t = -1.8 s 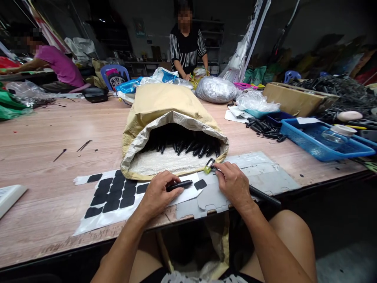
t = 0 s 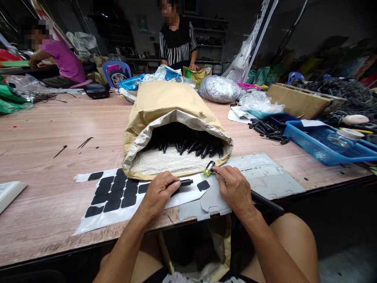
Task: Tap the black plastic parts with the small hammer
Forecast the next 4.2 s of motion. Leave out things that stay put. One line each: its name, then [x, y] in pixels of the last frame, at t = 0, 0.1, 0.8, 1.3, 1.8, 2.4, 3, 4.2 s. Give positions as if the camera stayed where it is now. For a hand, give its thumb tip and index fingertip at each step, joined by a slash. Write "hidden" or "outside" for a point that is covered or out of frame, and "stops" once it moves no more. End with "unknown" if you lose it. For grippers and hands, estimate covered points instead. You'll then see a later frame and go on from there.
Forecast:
small hammer with yellow tip and black handle: [237, 186] [238, 186] [238, 186] [238, 186] [239, 185] [239, 185] [239, 186] [227, 202]
left hand: [181, 181]/[183, 187] [180, 180]/[182, 187] [182, 182]/[182, 186] [199, 263]/[203, 257] [222, 262]/[218, 252] [185, 148]/[182, 150] [183, 192]/[182, 188] [182, 191]/[182, 187]
right hand: [220, 175]/[214, 168] [220, 175]/[214, 168] [221, 176]/[214, 168] [221, 176]/[214, 168] [220, 176]/[214, 168] [220, 175]/[214, 168] [221, 175]/[214, 168] [208, 187]/[198, 179]

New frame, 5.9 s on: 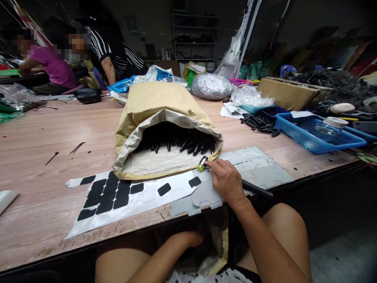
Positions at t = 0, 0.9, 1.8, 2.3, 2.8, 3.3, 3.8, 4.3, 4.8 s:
small hammer with yellow tip and black handle: [230, 178] [230, 178] [213, 196] [204, 197] [203, 199] [199, 203] [208, 201] [224, 184] [224, 184]
black plastic part: hidden [181, 148] [174, 186] [174, 185] [174, 186] [172, 187] [174, 187] [173, 186] [176, 186]
right hand: [213, 169]/[206, 163] [213, 169]/[207, 163] [197, 180]/[188, 172] [189, 184]/[179, 177] [189, 185]/[179, 178] [189, 187]/[174, 178] [195, 186]/[184, 178] [207, 173]/[200, 166] [177, 192]/[182, 186]

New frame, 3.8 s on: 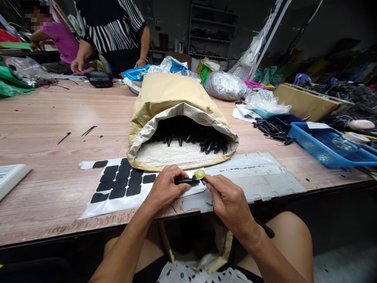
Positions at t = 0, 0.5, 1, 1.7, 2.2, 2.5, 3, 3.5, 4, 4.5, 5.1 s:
small hammer with yellow tip and black handle: [230, 200] [239, 185] [241, 185] [241, 185] [241, 185] [240, 185] [241, 186] [241, 186] [240, 186] [240, 186] [232, 191]
left hand: [188, 185]/[188, 181] [186, 183]/[190, 180] [189, 181]/[192, 181] [188, 180]/[190, 181] [189, 182]/[191, 183] [195, 191]/[199, 188] unknown
right hand: [212, 183]/[201, 174] [221, 172]/[214, 164] [191, 187]/[195, 182] [194, 188]/[200, 184] [195, 186]/[201, 186] [220, 176]/[221, 169] [223, 174]/[222, 172] [222, 174]/[222, 172] [222, 174]/[222, 172] [222, 174]/[221, 170] [215, 179]/[207, 169]

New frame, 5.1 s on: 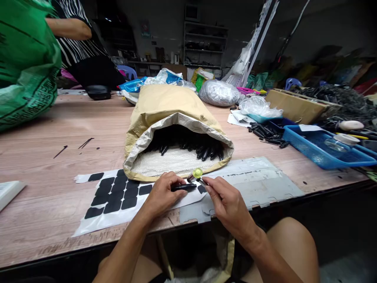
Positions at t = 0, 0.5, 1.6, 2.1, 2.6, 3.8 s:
small hammer with yellow tip and black handle: [227, 200] [225, 201] [235, 187] stops
left hand: [185, 191]/[187, 186] [185, 191]/[187, 186] [191, 190]/[193, 194] unknown
right hand: [211, 188]/[203, 178] [209, 191]/[199, 178] [218, 176]/[214, 172] stops

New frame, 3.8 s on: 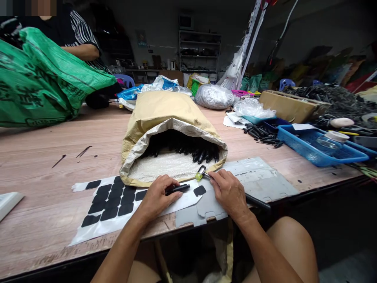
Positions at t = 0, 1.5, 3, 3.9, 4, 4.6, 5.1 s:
small hammer with yellow tip and black handle: [230, 188] [227, 187] [229, 186] [213, 203] [213, 202] [224, 201] [232, 194]
right hand: [213, 179]/[209, 173] [211, 177]/[205, 171] [213, 177]/[208, 173] [199, 193]/[187, 185] [200, 192]/[188, 183] [211, 189]/[198, 175] [218, 179]/[208, 172]

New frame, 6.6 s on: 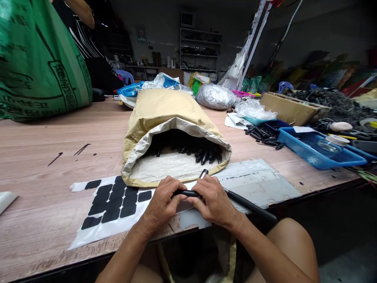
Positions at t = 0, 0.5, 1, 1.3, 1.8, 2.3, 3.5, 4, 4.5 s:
small hammer with yellow tip and black handle: [234, 197] [234, 197] [234, 197] [234, 197] [234, 197] [235, 196] [238, 189] stops
right hand: [189, 198]/[194, 198] [193, 202]/[197, 196] [193, 199]/[196, 195] [195, 199]/[196, 194] [200, 197]/[199, 192] [214, 183]/[214, 184] [218, 177]/[213, 171] stops

